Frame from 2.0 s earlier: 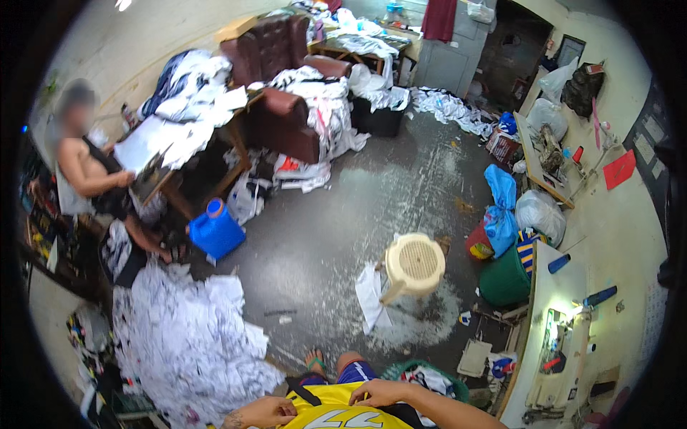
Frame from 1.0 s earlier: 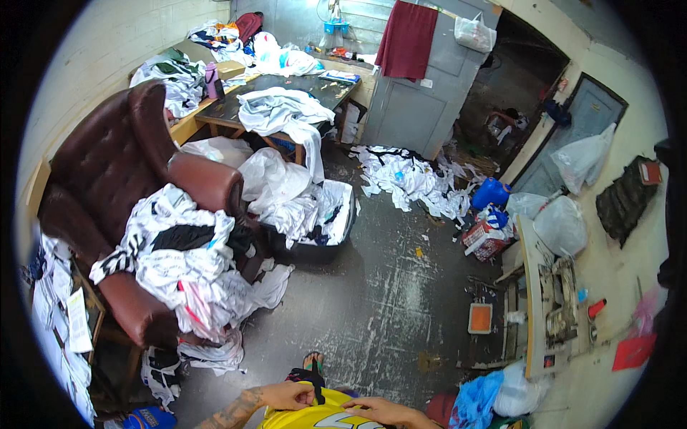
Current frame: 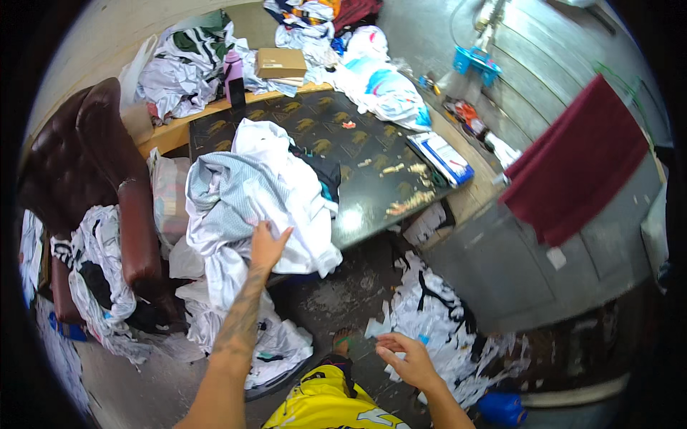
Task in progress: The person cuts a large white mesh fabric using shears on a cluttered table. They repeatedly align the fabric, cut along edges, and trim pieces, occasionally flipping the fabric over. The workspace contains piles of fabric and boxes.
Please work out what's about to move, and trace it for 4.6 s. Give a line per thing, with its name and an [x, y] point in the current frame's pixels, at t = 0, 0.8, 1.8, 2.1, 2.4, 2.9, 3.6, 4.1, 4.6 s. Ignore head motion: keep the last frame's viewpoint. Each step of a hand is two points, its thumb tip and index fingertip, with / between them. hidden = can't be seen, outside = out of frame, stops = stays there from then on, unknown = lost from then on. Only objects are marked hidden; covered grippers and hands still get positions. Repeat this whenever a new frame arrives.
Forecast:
white mesh fabric with black jersey print: [258, 198] [309, 174] [356, 123] [356, 123] [356, 123] [317, 191] [216, 125] [292, 76] [359, 95]
left hand: [280, 229]/[271, 226] [310, 236]/[282, 221] [391, 340]/[386, 345] [381, 337]/[376, 343] [295, 210]/[273, 196] [315, 227]/[293, 230] [63, 279]/[56, 271] [64, 168]/[44, 134] [230, 354]/[207, 347]
right hand: [377, 350]/[379, 338] [421, 151]/[419, 139] [448, 253]/[434, 251] [444, 253]/[431, 253] [395, 191]/[389, 188] [351, 177]/[345, 170] [324, 105]/[303, 95] [380, 23]/[374, 15] [415, 105]/[403, 94]

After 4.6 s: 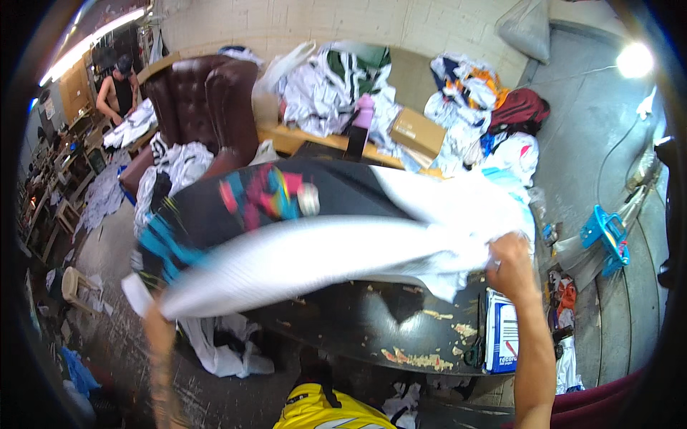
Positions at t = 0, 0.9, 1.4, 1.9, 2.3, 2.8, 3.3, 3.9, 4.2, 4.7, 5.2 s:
white mesh fabric with black jersey print: [317, 236] [320, 266] [377, 273] [384, 280] [388, 283] [364, 283] [348, 267] [330, 269] [325, 270] [320, 276] [305, 262]
green-handled shears: [476, 341] [473, 343] [472, 343] [479, 379] [435, 413] [417, 386] [411, 357] [395, 288] [382, 256] [359, 205] [390, 239]
left hand: [167, 315]/[160, 297] [302, 228]/[291, 211] [341, 275]/[335, 247] [401, 380]/[404, 374] [407, 360]/[403, 358] [401, 373]/[402, 369] [400, 382]/[402, 377] [401, 371]/[407, 359] [413, 375]/[423, 366] [418, 382]/[424, 375] [395, 336]/[397, 335]
right hand: [493, 266]/[486, 244] [373, 355]/[374, 339] [471, 359]/[482, 347] [471, 393]/[476, 393] [441, 427]/[444, 427] [416, 405]/[425, 415] [405, 369]/[414, 387] [390, 298]/[402, 317] [375, 263]/[389, 283] [352, 207]/[365, 229] [386, 252]/[395, 263]

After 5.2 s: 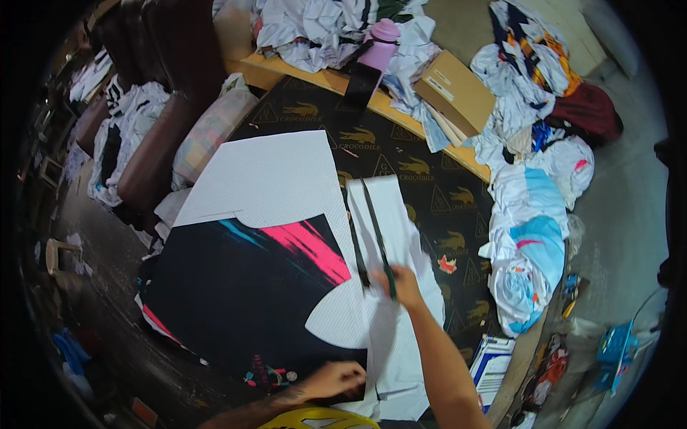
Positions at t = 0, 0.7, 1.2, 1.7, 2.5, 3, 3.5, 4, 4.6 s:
white mesh fabric with black jersey print: [263, 268] [305, 275] [312, 274] [320, 261] [336, 258] [349, 257] stops
green-handled shears: [383, 252] [435, 395] [450, 389] stops
red pen: [480, 400] [480, 400] [480, 400] [480, 400] [478, 398] [476, 396] [491, 415] [488, 405] [490, 408]
left hand: [361, 383]/[365, 376] [426, 349]/[428, 303] [201, 267]/[177, 239] [236, 211]/[210, 175] [188, 280]/[169, 261] [395, 397]/[408, 378] [450, 416]/[465, 402] stops
right hand: [373, 273]/[383, 285] [422, 410]/[431, 409] [341, 405]/[357, 382] [350, 355]/[371, 326] [363, 381]/[385, 358] [472, 402]/[479, 400] [480, 400]/[481, 399] [474, 390]/[476, 389] [481, 396]/[480, 396]

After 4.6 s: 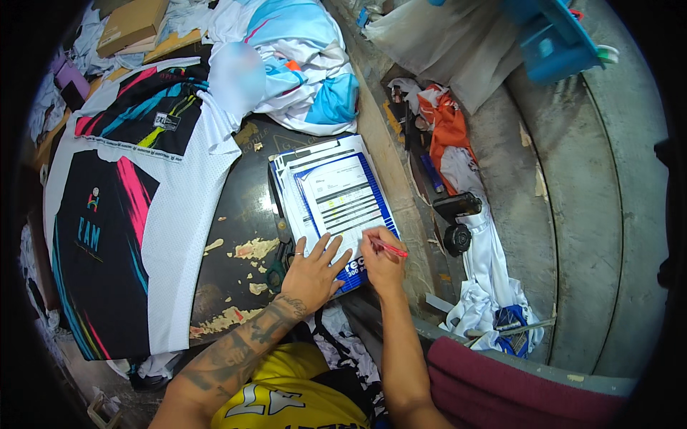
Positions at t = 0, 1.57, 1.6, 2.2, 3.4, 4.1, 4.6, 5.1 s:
white mesh fabric with black jersey print: [134, 204] [124, 223] [126, 218] [133, 215] [138, 222] [134, 221] [134, 220] [132, 227]
green-handled shears: [281, 252] hidden hidden hidden [300, 355] [265, 355] [272, 357] [303, 361]
red pen: [388, 247] hidden hidden hidden [367, 237] stops
left hand: [341, 282]/[349, 250] [80, 174]/[70, 168] [82, 160]/[76, 153] [176, 356]/[161, 346] [177, 349]/[174, 346] stops
right hand: [366, 235]/[366, 236] [184, 182]/[192, 147] [182, 156]/[190, 124] [221, 299]/[212, 293] [308, 386]/[320, 374] [264, 385]/[287, 369] [272, 388]/[287, 370] [288, 385]/[297, 358]

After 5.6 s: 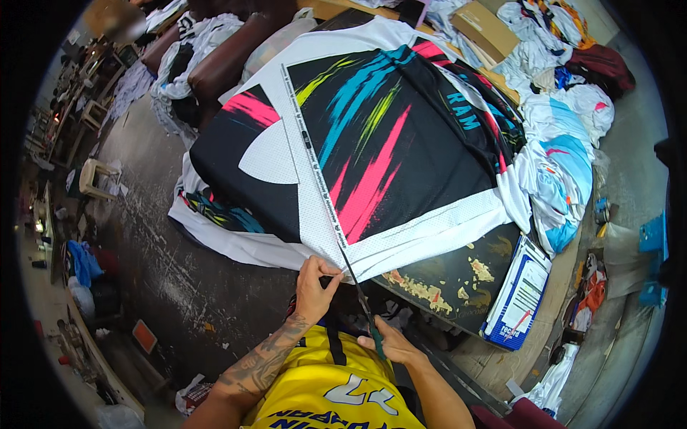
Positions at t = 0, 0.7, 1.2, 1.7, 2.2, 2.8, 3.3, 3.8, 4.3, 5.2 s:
white mesh fabric with black jersey print: [360, 156] [354, 161] [350, 148] [345, 143] [342, 141] [349, 142] [359, 140] [342, 109] [345, 119] [397, 130]
green-handled shears: [365, 306] [364, 304] [349, 267] [329, 212] [317, 177] [308, 149] [293, 107] [280, 74] [269, 137] [336, 206]
left hand: [340, 276]/[323, 277] [337, 284]/[323, 289] [339, 284]/[324, 242] [319, 253]/[321, 244] [318, 251]/[323, 240] [313, 255]/[324, 246] [314, 248]/[323, 252] [280, 121]/[257, 102] [247, 189]/[238, 169] [247, 197]/[226, 193]
right hand: [355, 340]/[368, 326] [355, 332]/[375, 341] [340, 297]/[356, 311] [320, 248]/[340, 262] [308, 212]/[332, 232] [299, 188]/[322, 210] [284, 138]/[304, 161] [275, 102]/[295, 123] [267, 161]/[299, 194] [324, 219]/[344, 229]

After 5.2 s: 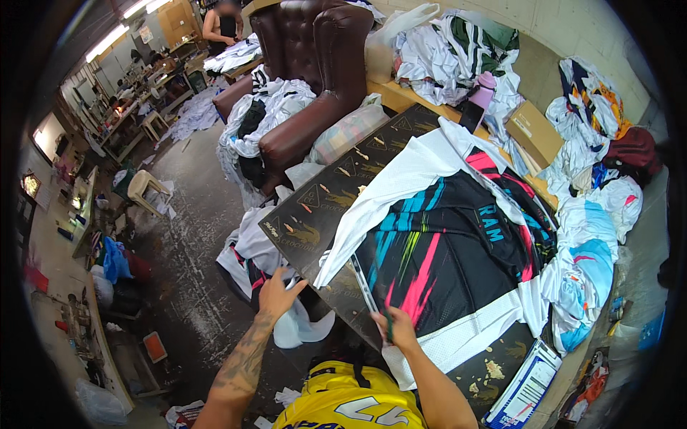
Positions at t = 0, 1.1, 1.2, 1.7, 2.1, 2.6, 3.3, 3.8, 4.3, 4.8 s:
white mesh fabric with black jersey print: [445, 247] [458, 260] [438, 266] [401, 260] [497, 265] [584, 187] stops
white mesh fabric section with jersey print: [268, 273] [268, 273] [268, 273] [268, 273] [454, 302] [428, 223] [224, 100] [272, 39] [388, 253] [415, 232]
green-handled shears: [384, 311] [494, 389] [504, 384] [503, 388] hidden hidden hidden hidden hidden hidden
left hand: [305, 282]/[286, 271] [308, 304]/[305, 300] [252, 237]/[249, 238] [324, 252]/[323, 258] [434, 294]/[430, 294] [393, 274]/[367, 237] [215, 163]/[219, 152] [132, 98]/[124, 86] [272, 370]/[279, 338] [358, 223]/[337, 200]
right hand: [370, 315]/[385, 325] [479, 403]/[490, 403] [484, 394]/[498, 393] [418, 327]/[422, 310] [543, 275]/[557, 256] [499, 310]/[518, 284] [540, 160]/[545, 132] unknown

